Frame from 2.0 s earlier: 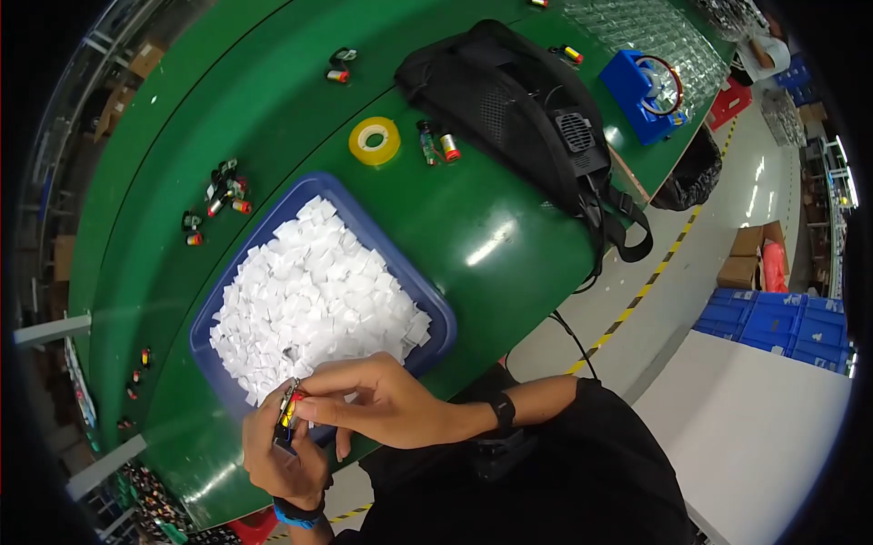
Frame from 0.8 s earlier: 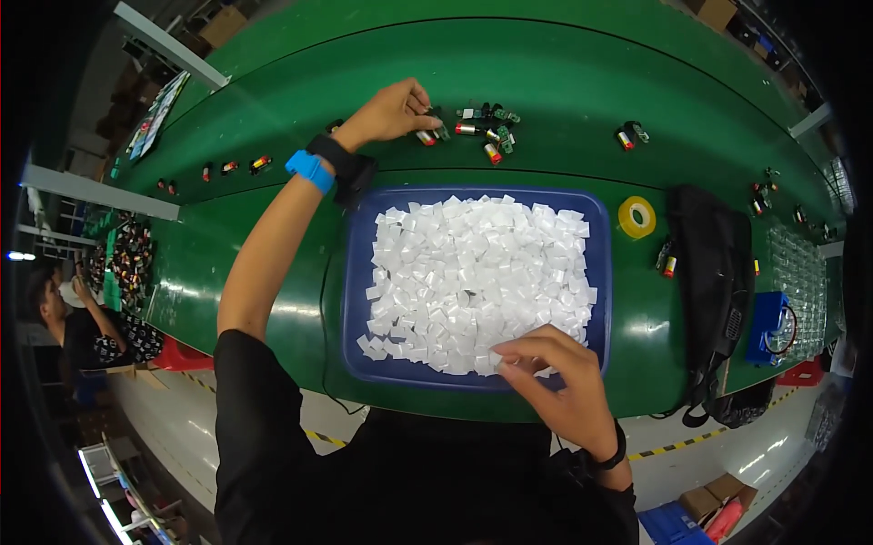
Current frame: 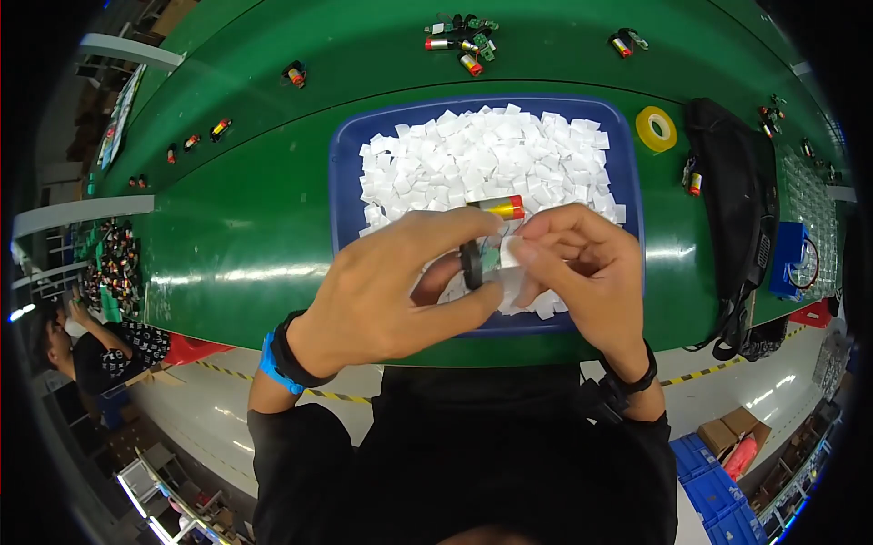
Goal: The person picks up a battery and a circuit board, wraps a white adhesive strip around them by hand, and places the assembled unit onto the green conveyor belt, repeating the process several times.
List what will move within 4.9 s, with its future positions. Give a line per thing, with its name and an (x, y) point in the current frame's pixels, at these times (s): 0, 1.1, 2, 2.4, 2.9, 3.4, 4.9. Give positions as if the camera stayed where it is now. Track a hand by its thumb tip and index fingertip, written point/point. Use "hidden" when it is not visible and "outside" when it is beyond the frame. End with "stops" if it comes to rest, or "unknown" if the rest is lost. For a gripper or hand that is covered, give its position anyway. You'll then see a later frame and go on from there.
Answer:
battery and circuit board unit: (491, 245) (505, 242) (479, 263) (469, 295) (494, 290) (494, 310) (302, 60)
left hand: (448, 270)/(481, 278) (473, 262)/(478, 246) (432, 280)/(448, 255) (463, 315)/(471, 274) (477, 308)/(480, 251) (487, 332)/(493, 281) (332, 62)/(333, 44)
right hand: (519, 254)/(517, 234) (501, 272)/(503, 226) (487, 323)/(499, 303) (504, 342)/(521, 337) (516, 342)/(541, 302) (512, 328)/(520, 285) (481, 234)/(471, 213)

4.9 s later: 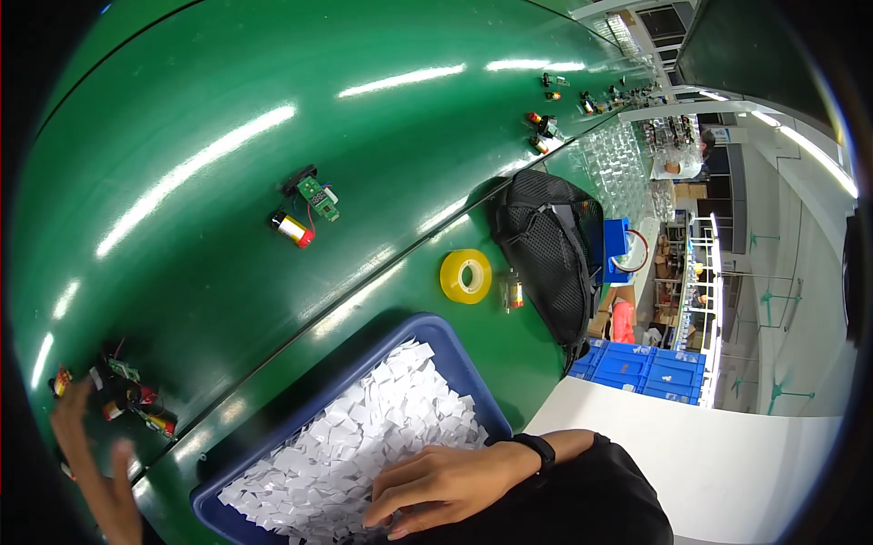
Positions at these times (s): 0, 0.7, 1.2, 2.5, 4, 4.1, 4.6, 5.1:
battery and circuit board unit: (112, 381) (124, 492) outside (416, 520) (420, 536) (423, 537) (413, 535) outside
left hand: (93, 426)/(71, 395) (119, 503)/(116, 498) outside (423, 539)/(399, 528) (389, 541)/(394, 518) outside/(390, 521) (411, 538)/(408, 517) outside/(386, 540)
right hand: (402, 536)/(374, 521) (414, 542)/(376, 525) outside (442, 513)/(445, 522) (440, 527)/outside (441, 527)/outside (441, 526)/(444, 541) outside

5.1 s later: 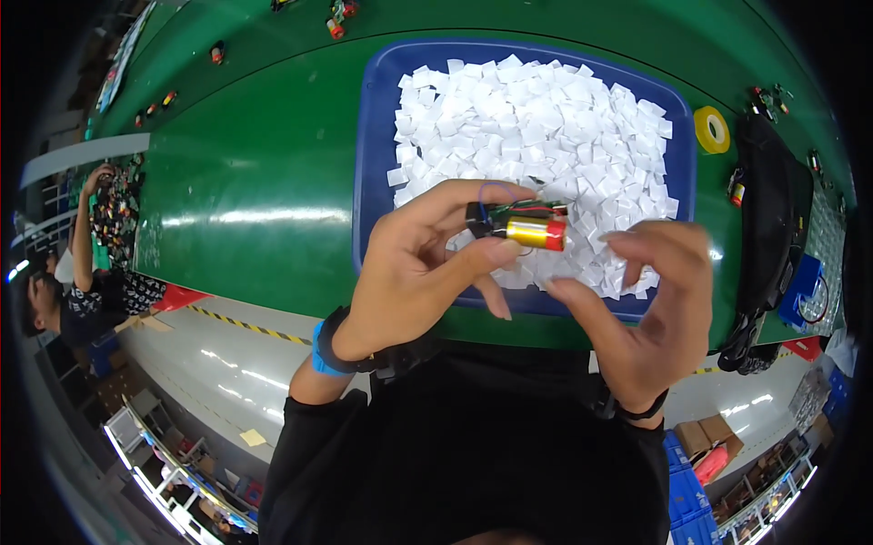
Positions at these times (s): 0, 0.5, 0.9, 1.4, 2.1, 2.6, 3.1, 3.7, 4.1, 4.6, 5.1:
battery and circuit board unit: (518, 225) (515, 267) (532, 259) outside outside stops
battery and circuit board unit: hidden hidden hidden hidden (359, 12) (524, 210) (531, 213) (516, 177) (521, 194) (582, 227) (599, 278)
left hand: (511, 255)/(523, 197) (511, 291)/(522, 229) (522, 273)/(527, 224) outside outside (472, 240)/(472, 174) (497, 245)/(512, 191) (495, 216)/(503, 172) (498, 226)/(503, 191) (466, 224)/(480, 208) (455, 212)/(481, 205)
right hand: (566, 276)/(594, 246) (532, 294)/(559, 262) (541, 279)/(546, 257) (577, 289)/(565, 242) (561, 287)/(552, 251) (530, 246)/(525, 217) (543, 241)/(564, 234) (566, 231)/(591, 212) (551, 234)/(563, 218) (548, 226)/(565, 193) (530, 276)/(555, 260)

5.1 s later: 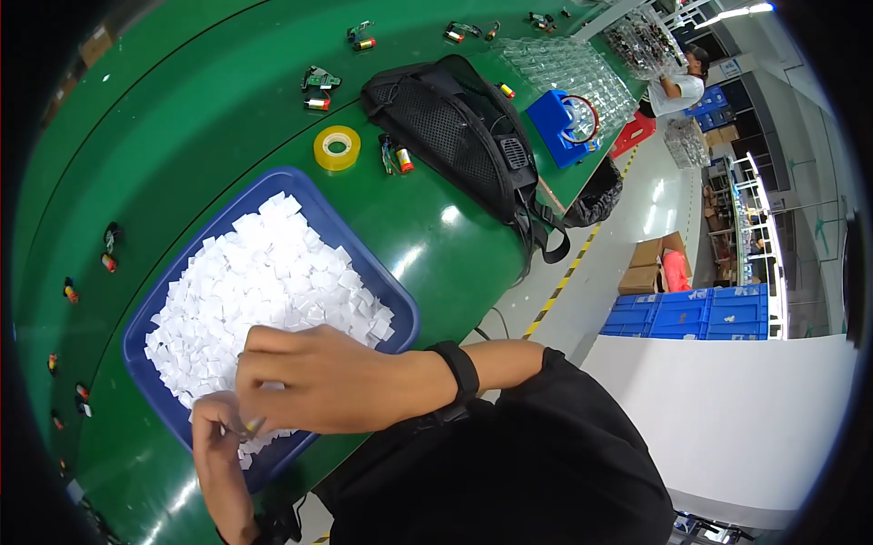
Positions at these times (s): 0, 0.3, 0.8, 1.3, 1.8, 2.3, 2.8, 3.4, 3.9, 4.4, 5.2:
battery and circuit board unit: (247, 428) (237, 437) (302, 375) (280, 397) (296, 376) (66, 378) (73, 433) stops
battery and circuit board unit: (83, 399) (83, 399) (83, 399) (83, 399) (83, 399) (83, 399) (78, 441) (261, 407) (267, 397) (273, 400) (258, 397)
left hand: (219, 424)/(227, 405) (226, 431)/(218, 409) (273, 432)/(250, 393) (258, 436)/(225, 399) (262, 421)/(231, 399) (68, 340)/(61, 338) (78, 428)/(74, 422) (224, 442)/(202, 416) (226, 424)/(232, 415) (226, 440)/(249, 434) (248, 431)/(240, 413)
right hand: (269, 429)/(267, 410) (277, 450)/(261, 434) (273, 405)/(264, 406) (277, 426)/(257, 399) (277, 413)/(264, 391) (307, 413)/(260, 387) (290, 428)/(255, 411) (262, 443)/(240, 409) (253, 421)/(234, 393) (277, 426)/(253, 384) (272, 337)/(259, 319)

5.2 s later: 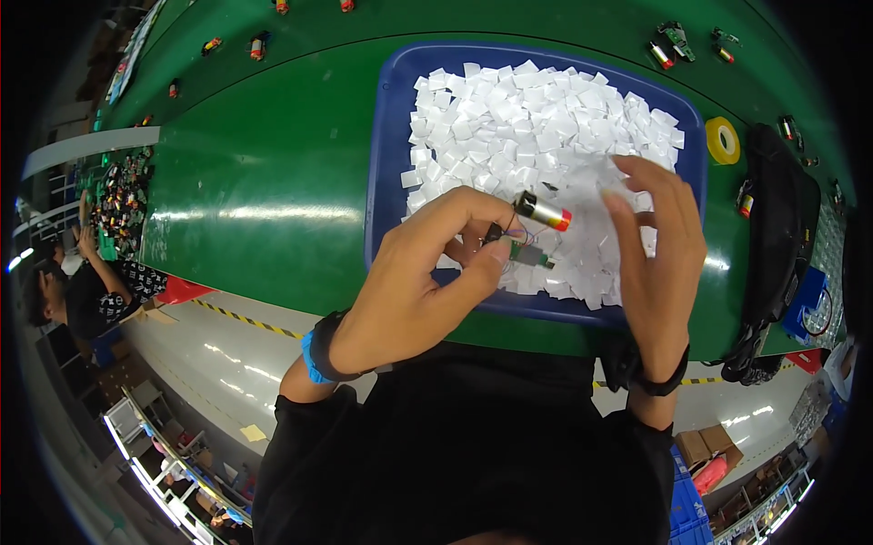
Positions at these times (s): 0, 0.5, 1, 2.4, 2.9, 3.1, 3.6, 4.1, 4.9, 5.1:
battery and circuit board unit: (527, 233) (538, 267) (532, 263) (529, 271) (537, 286) (529, 300) (524, 259) outside stops
battery and circuit board unit: (346, 5) (346, 5) (346, 5) (346, 5) (346, 5) (346, 5) (346, 5) (301, 6) (519, 211) (515, 232)
left hand: (501, 253)/(510, 230) (500, 261)/(511, 253) (512, 283)/(535, 242) (506, 295)/(525, 244) (517, 315)/(539, 269) (510, 327)/(536, 285) (519, 261)/(535, 228) (303, 7)/outside (492, 226)/(497, 175) (489, 261)/(487, 212)
right hand: (605, 211)/(616, 188) (555, 286)/(566, 256) (562, 286)/(574, 285) (533, 301)/(561, 265) (547, 317)/(555, 278) (537, 328)/(535, 289) (540, 305)/(549, 241) (571, 303)/(583, 260) (527, 258)/(522, 233) (544, 269)/(538, 253)

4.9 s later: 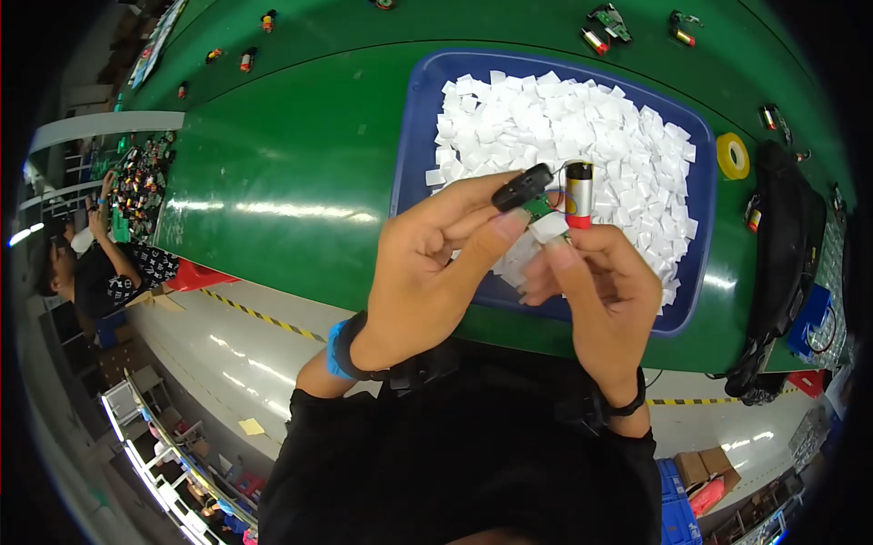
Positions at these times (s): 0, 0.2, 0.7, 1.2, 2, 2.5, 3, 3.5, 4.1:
battery and circuit board unit: (548, 199) (539, 221) (551, 232) (587, 231) (597, 224) (567, 243) (566, 220) (570, 253) (559, 262)
left hand: (518, 221)/(525, 176) (512, 257)/(512, 212) (507, 254)/(514, 215) (503, 251)/(518, 227) (507, 196)/(514, 184) (545, 267)/(554, 254) (537, 254)/(550, 226) (523, 251)/(539, 237) (531, 264)/(556, 239)
right hand: (547, 255)/(543, 232) (563, 267)/(558, 252) (568, 272)/(571, 264) (602, 267)/(602, 259) (613, 261)/(617, 254) (589, 279)/(602, 267) (633, 221)/(645, 204) (575, 275)/(587, 228) (569, 289)/(583, 277)

